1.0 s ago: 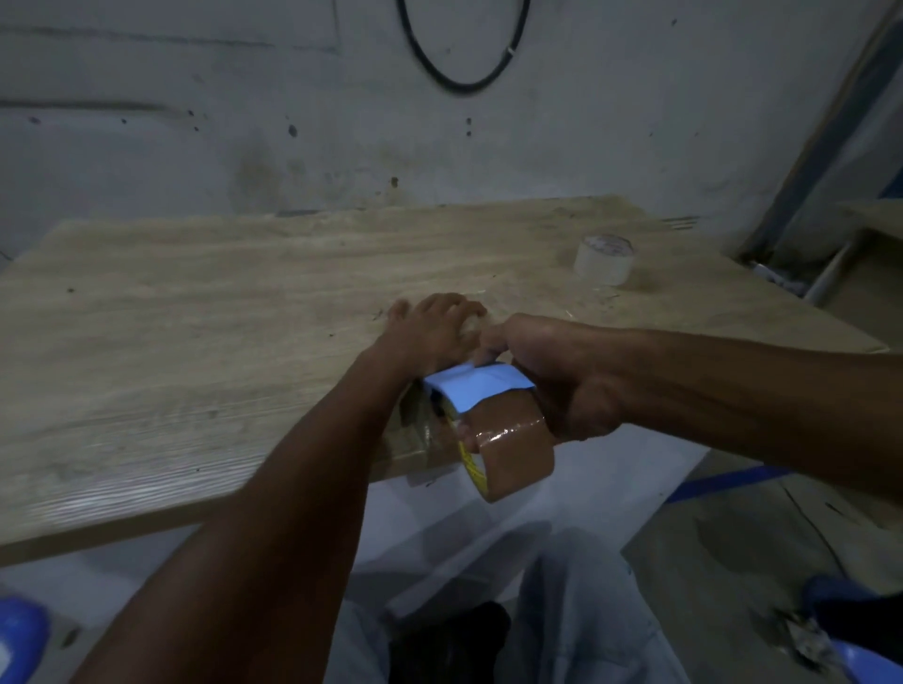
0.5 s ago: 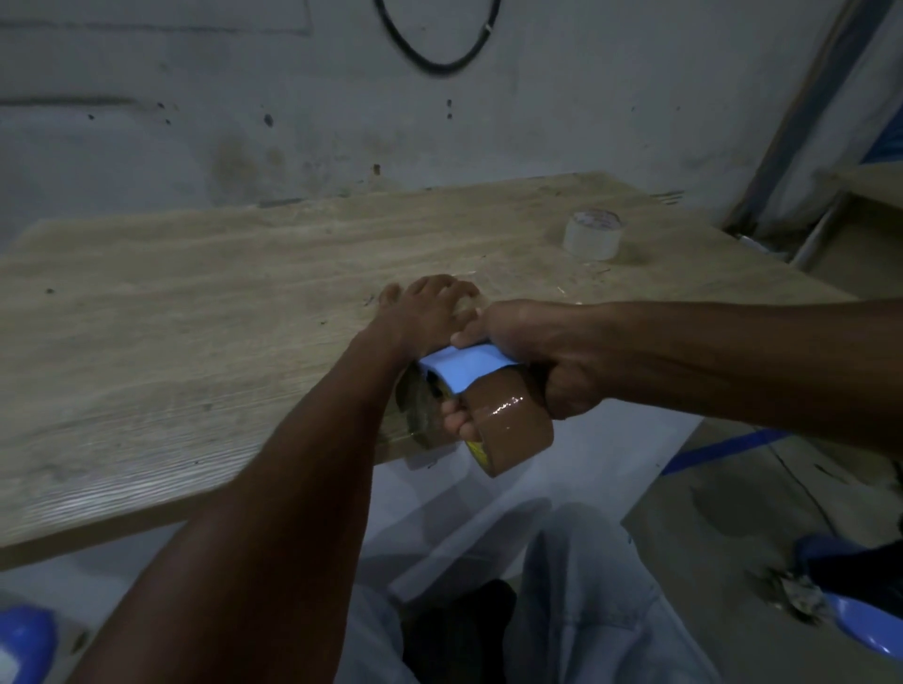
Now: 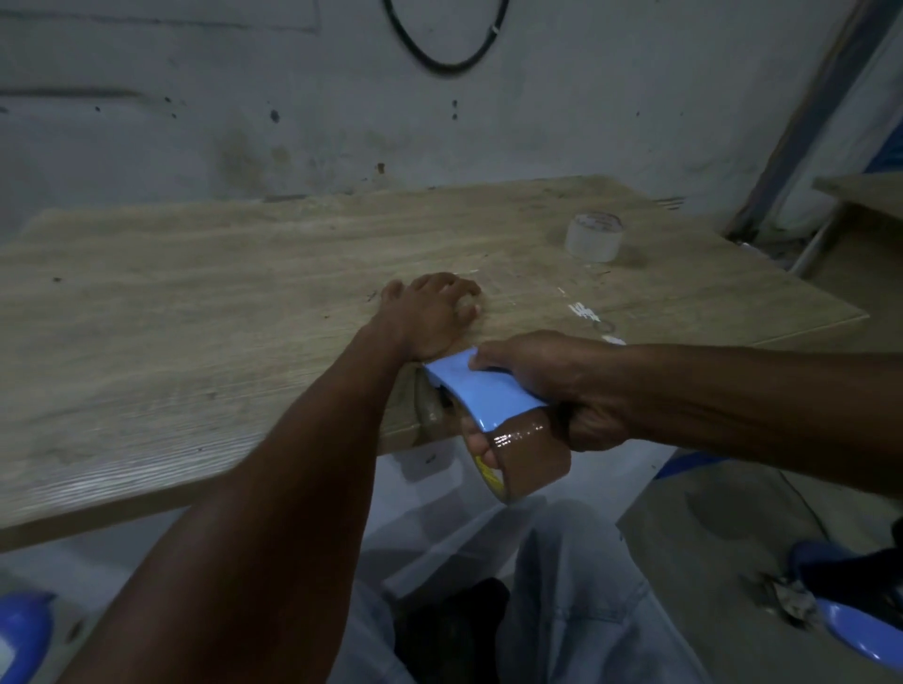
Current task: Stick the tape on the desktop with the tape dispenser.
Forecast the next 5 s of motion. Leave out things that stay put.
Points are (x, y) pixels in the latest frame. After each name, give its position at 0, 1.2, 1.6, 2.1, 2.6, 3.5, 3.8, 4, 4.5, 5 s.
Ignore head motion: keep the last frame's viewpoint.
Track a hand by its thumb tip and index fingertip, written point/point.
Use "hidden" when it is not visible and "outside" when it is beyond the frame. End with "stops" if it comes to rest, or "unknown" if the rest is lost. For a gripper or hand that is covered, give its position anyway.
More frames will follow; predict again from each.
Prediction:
blue tape dispenser with brown tape roll: (499, 416) (519, 469) (524, 472) (530, 503) (525, 511) (535, 519) (540, 515) (537, 526) (511, 522) (550, 541)
left hand: (473, 305)/(474, 289) (499, 319)/(489, 297) (514, 338)/(502, 310) (519, 341)/(503, 310) (528, 357)/(512, 319) (524, 362)/(505, 324) (524, 361)/(505, 322) (525, 362)/(507, 322) (525, 362)/(506, 323) (527, 365)/(506, 330)
right hand: (463, 377)/(464, 409) (487, 417)/(489, 464) (481, 415)/(484, 470) (492, 442)/(494, 493) (488, 446)/(492, 501) (489, 431)/(504, 497) (490, 430)/(510, 496) (486, 447)/(499, 499) (467, 439)/(475, 490) (503, 479)/(506, 525)

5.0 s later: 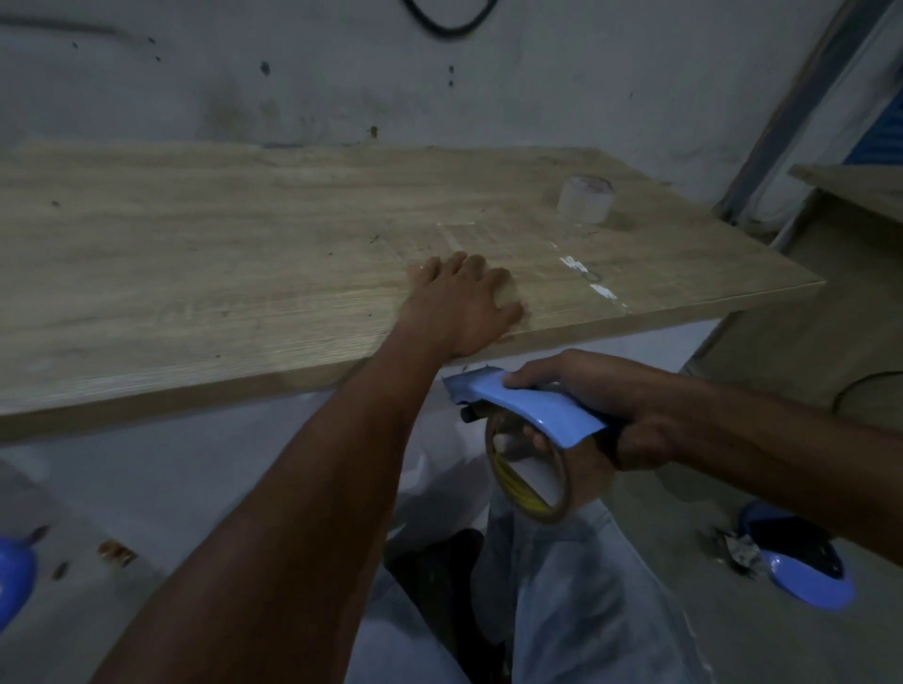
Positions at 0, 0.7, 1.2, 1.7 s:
blue tape dispenser with brown tape roll: (540, 437) (504, 205) (478, 195) (473, 193)
left hand: (521, 304)/(502, 275) (451, 259)/(428, 240) (404, 220)/(379, 212) (402, 221)/(378, 210)
right hand: (500, 386)/(502, 425) (487, 221)/(497, 222) (469, 212)/(477, 207) (464, 224)/(464, 201)

